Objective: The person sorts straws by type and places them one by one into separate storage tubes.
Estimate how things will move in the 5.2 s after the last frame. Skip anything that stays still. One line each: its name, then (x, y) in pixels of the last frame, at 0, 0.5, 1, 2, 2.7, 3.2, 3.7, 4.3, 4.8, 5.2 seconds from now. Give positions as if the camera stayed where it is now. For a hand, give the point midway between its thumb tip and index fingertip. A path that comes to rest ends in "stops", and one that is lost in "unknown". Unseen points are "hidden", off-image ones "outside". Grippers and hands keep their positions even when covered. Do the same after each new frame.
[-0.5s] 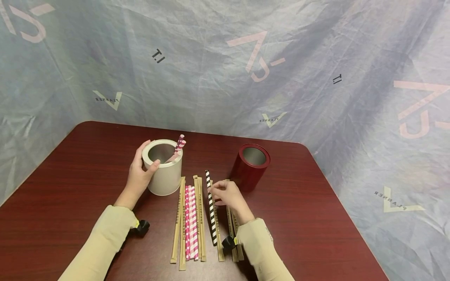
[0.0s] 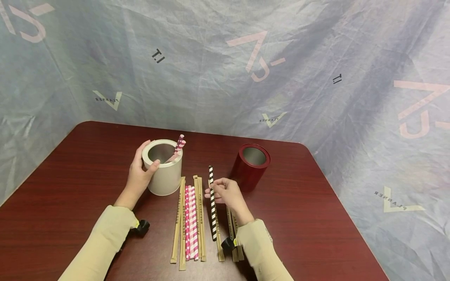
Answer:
black and white striped straw: (212, 203) (212, 198) (215, 177) (208, 150) (189, 151) (184, 151) (179, 152) (176, 154) (173, 158) (173, 158)
right hand: (211, 186) (212, 179) (214, 165) (208, 146) (191, 147) (184, 147) (176, 149) (175, 150) (180, 151) (189, 153)

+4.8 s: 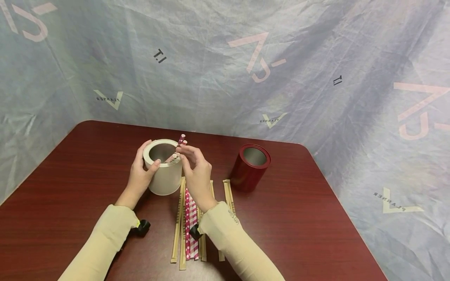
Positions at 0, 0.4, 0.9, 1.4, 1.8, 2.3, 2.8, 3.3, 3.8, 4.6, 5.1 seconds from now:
bright pink and white striped straw: (195, 219) (195, 219) (195, 219) (195, 219) (195, 219) (195, 219) (192, 222) (193, 225) (197, 215) (197, 204) (199, 191)
right hand: (181, 150) (191, 153) (195, 164) (192, 183) (193, 202) (196, 205) (194, 205) (192, 207) (195, 196) (198, 183) (200, 173)

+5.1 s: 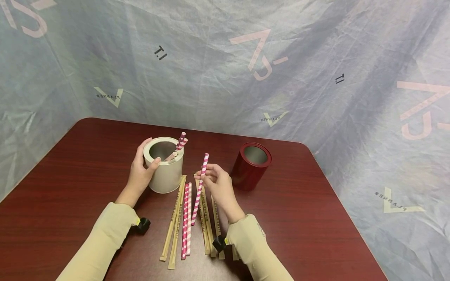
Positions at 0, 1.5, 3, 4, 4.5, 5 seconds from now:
bright pink and white striped straw: (200, 190) (209, 160) (171, 153) stops
right hand: (201, 171) (217, 160) (186, 151) (193, 160) (198, 165) (193, 179)

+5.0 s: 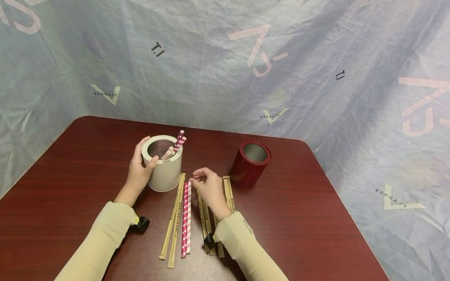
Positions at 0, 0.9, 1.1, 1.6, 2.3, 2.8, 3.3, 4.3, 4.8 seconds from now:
pale pink and white striped straw: (189, 217) (189, 217) (189, 217) (191, 218) (192, 215) (197, 203) (199, 189) (203, 168) (209, 161)
right hand: (192, 177) (186, 205) (186, 208) (188, 209) (190, 205) (193, 190) (198, 178) (201, 164) (208, 157)

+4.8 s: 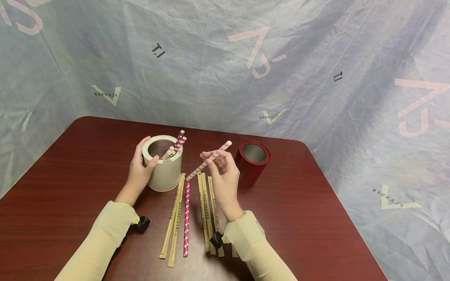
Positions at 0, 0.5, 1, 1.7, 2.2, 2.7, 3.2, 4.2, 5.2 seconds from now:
pale pink and white striped straw: (209, 161) (210, 149) (200, 144) (187, 146) (184, 149) (183, 149) (182, 149) (177, 150) hidden
right hand: (208, 156) (209, 146) (200, 141) (185, 142) (180, 145) (180, 145) (179, 146) (185, 150) (185, 178)

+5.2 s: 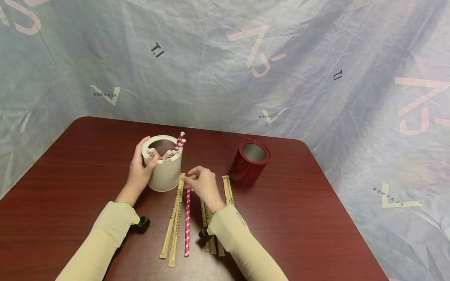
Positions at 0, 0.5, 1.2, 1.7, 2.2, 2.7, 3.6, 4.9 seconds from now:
pink straw with white dots: (188, 219) (188, 219) (189, 217) (191, 210) (192, 204) (193, 187) (192, 176) (189, 142)
right hand: (185, 177) (186, 201) (189, 205) (189, 195) (191, 184) (193, 171) (190, 172) (187, 141)

